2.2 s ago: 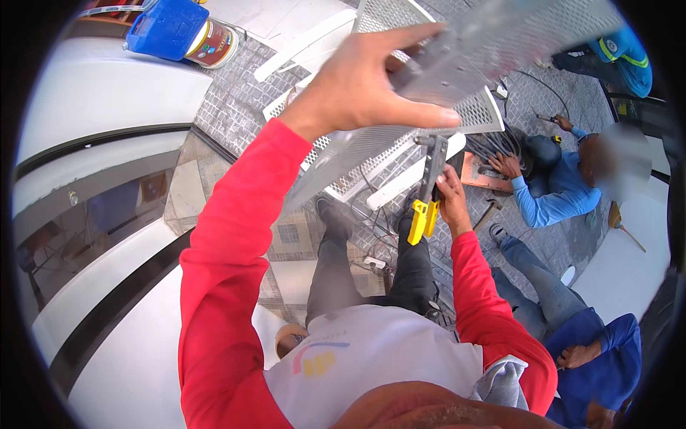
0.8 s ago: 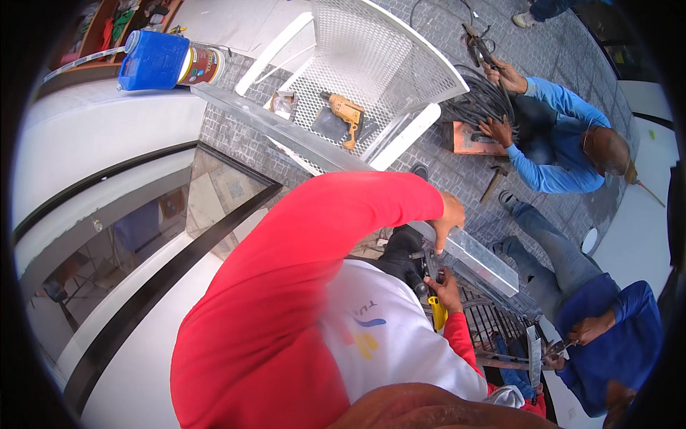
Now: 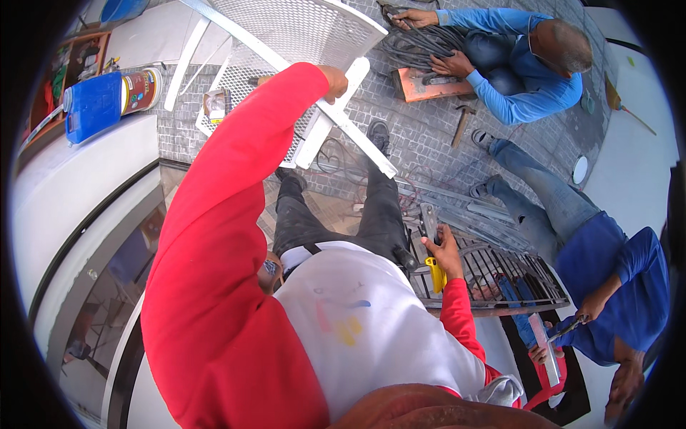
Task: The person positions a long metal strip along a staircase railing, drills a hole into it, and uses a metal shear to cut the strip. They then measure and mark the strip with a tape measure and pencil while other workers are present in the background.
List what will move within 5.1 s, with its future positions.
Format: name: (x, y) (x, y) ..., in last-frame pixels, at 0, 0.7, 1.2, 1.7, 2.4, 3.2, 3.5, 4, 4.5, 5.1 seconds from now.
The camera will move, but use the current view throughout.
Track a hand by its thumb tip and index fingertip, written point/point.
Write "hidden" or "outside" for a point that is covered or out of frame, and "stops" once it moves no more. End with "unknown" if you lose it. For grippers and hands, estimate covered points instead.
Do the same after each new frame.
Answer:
long galvanized metal channel: (292, 69) (203, 155) stops
yellow-handled rivet gun: (433, 245) (434, 234) (420, 220) (398, 215) (373, 192) (365, 188) (345, 203) (345, 216) (309, 219) (309, 182)
small silver rivet: hidden hidden hidden hidden hidden (241, 276) (271, 202) (264, 212) (263, 127) hidden
left hand: (327, 105)/(337, 96) (245, 261)/(244, 260) (263, 274)/(261, 268) (259, 274)/(259, 270) (252, 278)/(251, 271) (237, 277)/(239, 271) (266, 209)/(267, 202) (265, 214)/(263, 205) (313, 222)/(272, 189) (303, 224)/(290, 216)
right hand: (422, 240)/(433, 229) (425, 228)/(432, 214) (409, 215)/(422, 194) (385, 209)/(392, 187) (356, 196)/(368, 164) (352, 185)/(358, 166) (334, 208)/(335, 175) (334, 216)/(334, 187) (315, 205)/(302, 170) (324, 202)/(315, 162)

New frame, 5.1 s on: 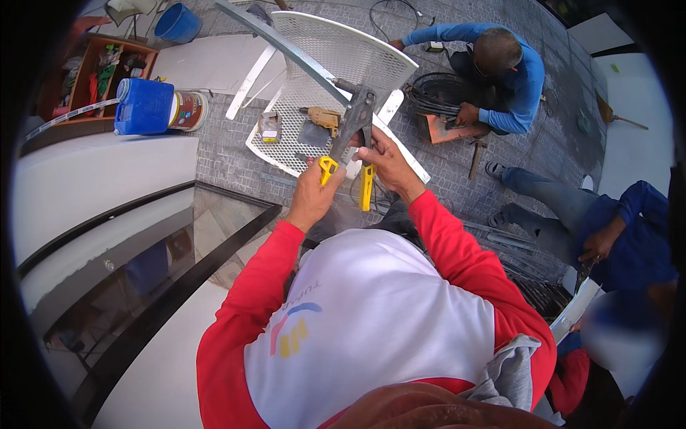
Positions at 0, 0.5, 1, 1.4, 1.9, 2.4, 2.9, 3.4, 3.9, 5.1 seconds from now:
yellow-handled rivet gun: (352, 139) (401, 164) (403, 163) (403, 161) (404, 161) (404, 166) stops
left hand: (343, 173)/(333, 174) (399, 176)/(395, 176) (408, 177)/(404, 175) (413, 177)/(410, 176) (422, 176)/(422, 179) (423, 186)/(419, 185) (410, 189)/(409, 189) (402, 184)/(405, 192) (407, 190)/(408, 190) (402, 192)/(404, 195)
right hand: (362, 149)/(356, 128) (398, 143)/(398, 148) (392, 143)/(397, 146) (390, 146)/(397, 146) (388, 147)/(397, 151) (382, 154)/(395, 157) (382, 156)/(396, 158) (404, 187)/(411, 172) (386, 168)/(396, 173) (400, 192)/(408, 183)

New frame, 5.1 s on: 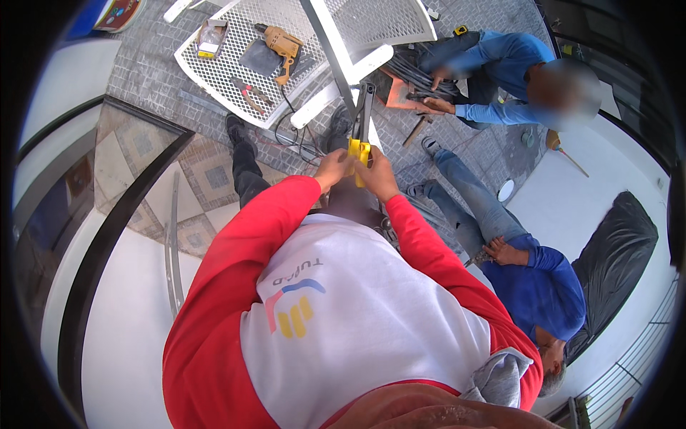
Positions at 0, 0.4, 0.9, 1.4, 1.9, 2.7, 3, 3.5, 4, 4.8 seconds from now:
long galvanized metal channel: (320, 21) (320, 21) (320, 21) (320, 21) (343, 36) (358, 37) (346, 26) stops
yellow-handled rivet gun: (361, 131) (364, 131) (359, 130) (393, 143) (396, 177) (394, 178) (369, 140) (328, 125) (308, 125) (315, 131)
left hand: (353, 157)/(351, 159) (360, 160)/(354, 159) (371, 180)/(356, 157) (348, 111)/(330, 104) (343, 58)/(313, 51) (329, 94)/(309, 88) (362, 176)/(354, 171) (315, 165)/(299, 161) (293, 171)/(284, 157) (293, 179)/(287, 151)
right hand: (356, 162)/(365, 152) (353, 152)/(362, 146) (340, 145)/(349, 140) (373, 153)/(380, 151) (383, 186)/(389, 182) (386, 188)/(382, 182) (365, 161)/(356, 148) (324, 154)/(314, 135) (297, 155)/(290, 138) (317, 149)/(316, 128)

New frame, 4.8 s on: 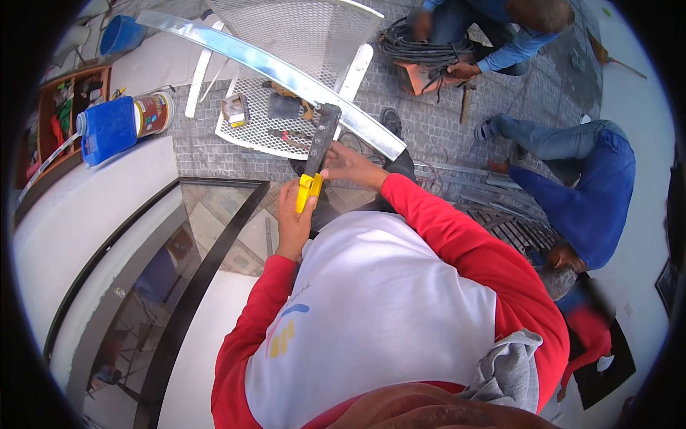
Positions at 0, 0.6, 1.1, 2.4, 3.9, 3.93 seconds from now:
long galvanized metal channel: (274, 69) (293, 75) (296, 79) stops
yellow-handled rivet gun: (317, 156) (410, 143) (406, 135) (396, 128) (395, 145) (391, 146)
left hand: (315, 198)/(304, 179) (327, 85)/(284, 103) (315, 96)/(309, 92) (347, 109)/(340, 106) (323, 196)/(322, 195) (322, 196)/(320, 195)
right hand: (322, 169)/(318, 152) (396, 143)/(405, 143) (393, 141)/(405, 133) (389, 142)/(404, 132) (404, 131)/(412, 126) (402, 133)/(408, 127)

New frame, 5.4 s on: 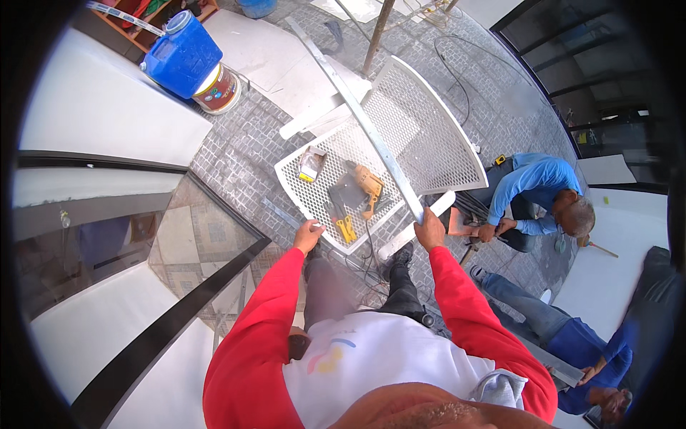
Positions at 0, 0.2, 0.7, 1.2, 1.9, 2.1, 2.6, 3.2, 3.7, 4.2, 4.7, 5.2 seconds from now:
long galvanized metal channel: (371, 131) (381, 163) (399, 265) (394, 310) (378, 287) (397, 317) (426, 361) (436, 370) (447, 389) (438, 386) (441, 397) (443, 410)
left hand: (325, 226)/(318, 220) (320, 219)/(316, 211) (334, 201)/(359, 168) (334, 212)/(376, 207) (335, 267)/(369, 244) (351, 293)/(384, 277) (392, 344)/(420, 332) (413, 350)/(433, 337) (433, 375)/(451, 365) (422, 374)/(448, 368) (428, 402)/(450, 393) (421, 403)/(445, 394)
right hand: (417, 222)/(423, 214) (418, 243)/(423, 234) (398, 312)/(408, 308) (396, 345)/(396, 346) (350, 409)/(351, 413) (332, 391)/(336, 396) (328, 387)/(324, 389) (354, 393)/(352, 393) (357, 417)/(354, 417) (380, 415)/(380, 413) (402, 422)/(400, 421) (466, 428)/(467, 427)

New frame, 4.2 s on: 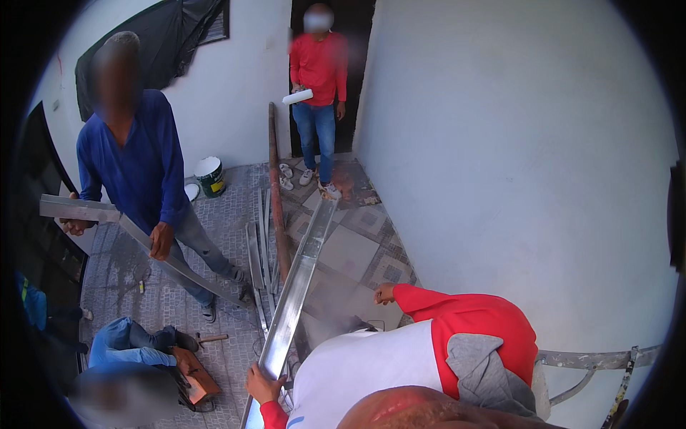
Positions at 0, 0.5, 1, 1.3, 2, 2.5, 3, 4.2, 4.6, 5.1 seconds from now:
long galvanized metal channel: (281, 338) (291, 303) (287, 325) (288, 376) (293, 321) (307, 298) (314, 273) (281, 189) (223, 223) (233, 260)
left hand: (284, 379)/(255, 364) (301, 334)/(273, 322) (304, 355)/(273, 345) (307, 348)/(278, 340) (303, 286)/(275, 286) (316, 257)/(287, 263) (323, 233)/(296, 236) (311, 226)/(293, 235) (297, 221)/(278, 245) (298, 210)/(283, 234)
right hand: (375, 304)/(375, 302) (366, 256)/(368, 256) (299, 214)/(299, 210) (312, 263)/(282, 260) (285, 219)/(261, 227) (287, 195)/(265, 207) (295, 158)/(274, 167) (271, 154)/(264, 160) (323, 226)/(301, 225) (321, 232)/(303, 229)

